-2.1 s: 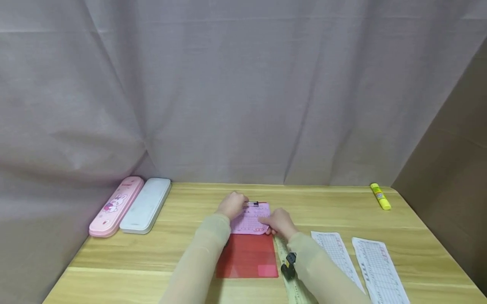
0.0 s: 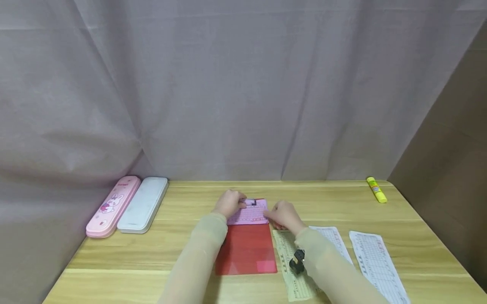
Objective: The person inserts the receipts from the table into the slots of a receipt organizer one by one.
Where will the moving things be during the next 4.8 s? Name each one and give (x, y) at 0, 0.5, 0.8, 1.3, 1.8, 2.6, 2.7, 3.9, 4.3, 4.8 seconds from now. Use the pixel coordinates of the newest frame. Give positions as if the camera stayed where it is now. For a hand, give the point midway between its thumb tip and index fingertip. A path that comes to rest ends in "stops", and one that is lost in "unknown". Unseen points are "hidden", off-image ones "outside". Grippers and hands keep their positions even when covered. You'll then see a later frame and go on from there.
yellow receipt: (289, 264) (289, 264) (289, 264) (289, 264) (296, 263) (293, 259) (293, 259) (276, 237) (268, 227) (254, 223)
right hand: (275, 216) (282, 218) (288, 221) (295, 230) (295, 230) (295, 228) (296, 229) (303, 222) (297, 220) (284, 220)

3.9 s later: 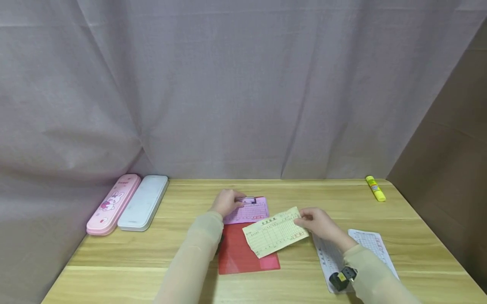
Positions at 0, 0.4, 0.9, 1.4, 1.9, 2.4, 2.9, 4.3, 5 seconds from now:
yellow receipt: (275, 232) (268, 223) (256, 221) (250, 219) (247, 217) (246, 218) (246, 219) (248, 211) (248, 211)
right hand: (302, 220) (296, 219) (284, 219) (276, 215) (270, 214) stops

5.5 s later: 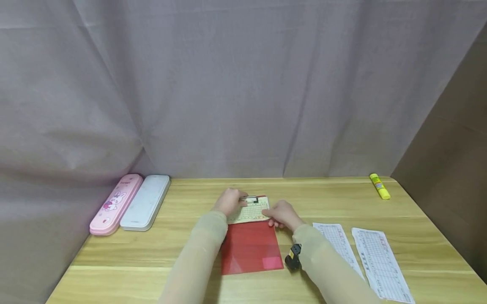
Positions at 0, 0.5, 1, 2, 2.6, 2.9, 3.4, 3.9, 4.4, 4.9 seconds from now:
white receipt: (339, 247) (339, 247) (339, 247) (339, 247) (337, 259) (337, 260) (331, 265) (314, 248) (299, 232) (279, 228)
right hand: (273, 215) (286, 217) (304, 217) (338, 226) (336, 227) (335, 229) (333, 227) (334, 223) (325, 216) (308, 215)

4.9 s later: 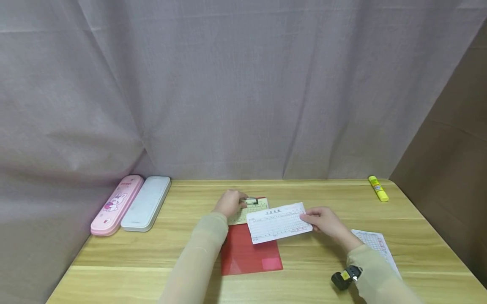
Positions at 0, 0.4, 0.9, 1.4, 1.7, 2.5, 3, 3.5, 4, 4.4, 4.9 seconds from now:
white receipt: (279, 223) (266, 221) (255, 221) (250, 221) (250, 220) (250, 219) (249, 214) stops
right hand: (308, 216) (294, 217) (284, 215) (271, 219) (271, 218) (271, 216) (270, 213) (269, 212) (269, 212) (271, 214) (281, 214)

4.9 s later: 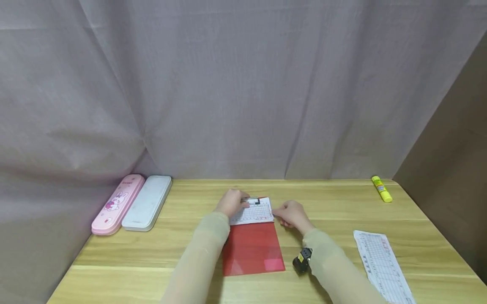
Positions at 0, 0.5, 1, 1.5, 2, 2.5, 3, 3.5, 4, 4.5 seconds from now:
white receipt: (383, 267) (383, 267) (383, 267) (383, 267) (387, 272) (378, 273) (354, 255) (346, 243) (338, 238) (322, 232)
right hand: (283, 214) (299, 214) (326, 218) (359, 230) (378, 237) (375, 239) (374, 240) (372, 234) (361, 228) (346, 220)

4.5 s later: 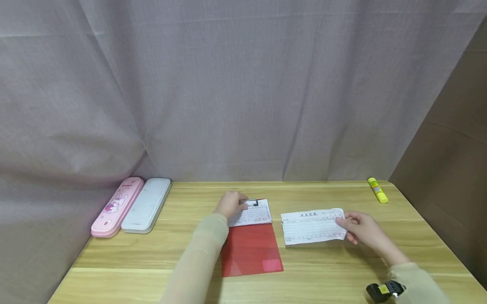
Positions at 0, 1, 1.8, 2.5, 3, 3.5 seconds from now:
white receipt: (314, 226) (274, 221) (251, 219) (248, 219) (250, 218) (250, 214)
right hand: (343, 220) (303, 216) (278, 215) (274, 216) stops

